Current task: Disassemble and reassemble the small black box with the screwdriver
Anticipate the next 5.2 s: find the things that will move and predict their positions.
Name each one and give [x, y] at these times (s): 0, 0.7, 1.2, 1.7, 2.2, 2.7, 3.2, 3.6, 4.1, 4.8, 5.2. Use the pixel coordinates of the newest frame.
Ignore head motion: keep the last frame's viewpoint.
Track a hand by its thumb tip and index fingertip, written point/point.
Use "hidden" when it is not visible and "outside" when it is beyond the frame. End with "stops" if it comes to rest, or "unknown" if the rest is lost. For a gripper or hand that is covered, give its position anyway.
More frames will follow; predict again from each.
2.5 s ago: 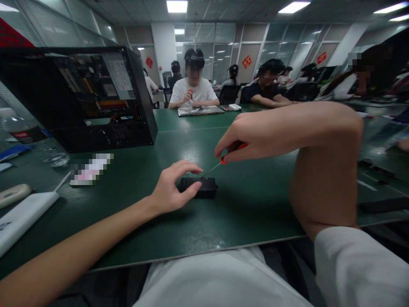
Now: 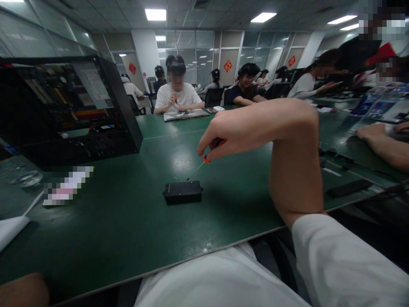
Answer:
orange and black screwdriver: [207, 159] [208, 158] [227, 157] [213, 162] [212, 163] [207, 177] [206, 175] [203, 179] [203, 174] [197, 177] [196, 179]
right hand: [207, 160]/[200, 159] [208, 157]/[201, 159] [229, 159]/[228, 166] [215, 164]/[213, 167] [209, 166]/[213, 166] [198, 171]/[208, 179] [198, 168]/[209, 176] [195, 172]/[205, 180] [196, 169]/[204, 175] [193, 173]/[203, 180] [192, 174]/[202, 182]

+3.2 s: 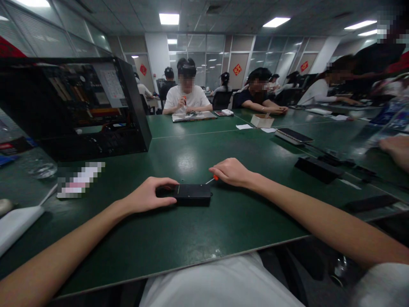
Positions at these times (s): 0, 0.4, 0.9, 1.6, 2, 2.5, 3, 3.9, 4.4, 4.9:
orange and black screwdriver: [216, 177] [212, 181] [213, 176] [207, 179] [206, 181] [213, 173] [209, 171] stops
small black box: [194, 195] [194, 196] [196, 195] [196, 194] [196, 194] [195, 193] [196, 195] [192, 195] [192, 197] [216, 153]
flat black box lid: [194, 190] [195, 190] [197, 190] [196, 189] [197, 189] [196, 189] [198, 189] [191, 180] [180, 182] [179, 184]
left hand: [179, 200]/[182, 186] [188, 199]/[189, 187] [188, 200]/[190, 187] [189, 199]/[190, 186] [189, 199]/[190, 186] [189, 198]/[190, 185] [192, 197]/[191, 187] [181, 178]/[182, 185] [174, 180]/[175, 179] [179, 187]/[178, 182]
right hand: [208, 170]/[217, 179] [205, 173]/[214, 183] [206, 171]/[213, 177] [203, 175]/[212, 182] [202, 175]/[210, 185] [210, 176]/[216, 173] [209, 176]/[205, 169] [204, 193]/[192, 177] [192, 209]/[184, 186] [215, 158]/[213, 146]

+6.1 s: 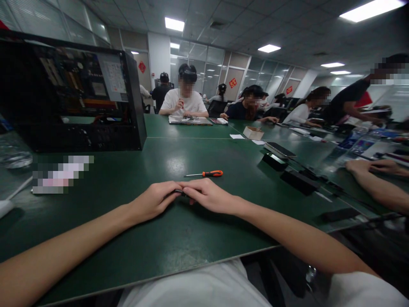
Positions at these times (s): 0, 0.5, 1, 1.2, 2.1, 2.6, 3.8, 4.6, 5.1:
flat black box lid: [180, 191] [238, 166] [272, 151] [272, 151] [270, 152] hidden [265, 154] [264, 153] [274, 156]
left hand: [178, 195]/[185, 194] [178, 192]/[179, 193] [178, 194]/[179, 196] [178, 194]/[179, 196] [178, 195]/[178, 197] [179, 197]/[179, 199] [179, 200]/[179, 202] stops
right hand: [184, 189]/[172, 186] [211, 180]/[204, 176] [274, 154]/[274, 153] [273, 156]/[272, 154] [267, 158]/[271, 155] unknown

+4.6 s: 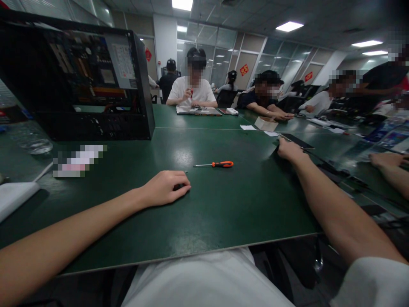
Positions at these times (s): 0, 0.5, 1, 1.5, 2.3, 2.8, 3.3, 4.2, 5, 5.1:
orange and black screwdriver: [215, 165] [215, 165] [215, 165] [215, 165] [216, 155] [221, 156] [213, 153] [209, 155] stops
flat black box lid: [279, 143] [290, 146] [290, 146] [290, 146] [290, 146] hidden hidden hidden hidden hidden
small black box: hidden [311, 175] [311, 172] [198, 184] [194, 187] stops
left hand: [189, 188]/[189, 192] [189, 188]/[188, 192] [188, 187]/[188, 191] [194, 193]/[198, 173] [196, 191]/[198, 180] [199, 192]/[200, 180] stops
right hand: [272, 149]/[276, 145] [292, 153]/[300, 154] [307, 173]/[317, 173] [208, 194]/[210, 185] [218, 155]/[219, 157] [216, 154]/[218, 146] [215, 151]/[212, 151] [210, 151]/[205, 154] [213, 150]/[199, 153] [211, 153]/[197, 153]

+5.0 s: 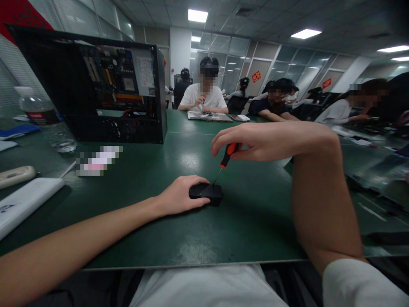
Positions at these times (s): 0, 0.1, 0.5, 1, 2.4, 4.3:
orange and black screwdriver: [224, 163] [224, 163] [225, 162] [217, 170] [212, 172] [242, 167]
left hand: [209, 202]/[210, 187] [209, 201]/[210, 187] [209, 200]/[209, 186] [209, 200]/[206, 188] [209, 201]/[207, 187] [128, 153]/[114, 146]
right hand: [230, 158]/[214, 160] [228, 161]/[212, 160] [228, 161]/[214, 158] [222, 166]/[213, 170] [209, 166]/[202, 172] [244, 165]/[230, 162]

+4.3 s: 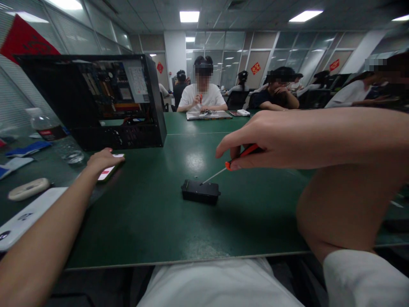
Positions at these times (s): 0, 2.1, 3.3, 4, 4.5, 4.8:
orange and black screwdriver: [229, 164] [246, 170] [229, 172] [222, 177] [218, 176] [217, 174]
left hand: [130, 158]/[117, 153] [207, 199]/[209, 183] [208, 195]/[209, 186] [208, 195]/[209, 185] [199, 193]/[200, 181] [201, 195]/[201, 183]
right hand: [231, 161]/[220, 160] [238, 165]/[250, 163] [217, 162]/[233, 171] [213, 165]/[223, 178] [212, 170]/[219, 177] [211, 170]/[219, 175]

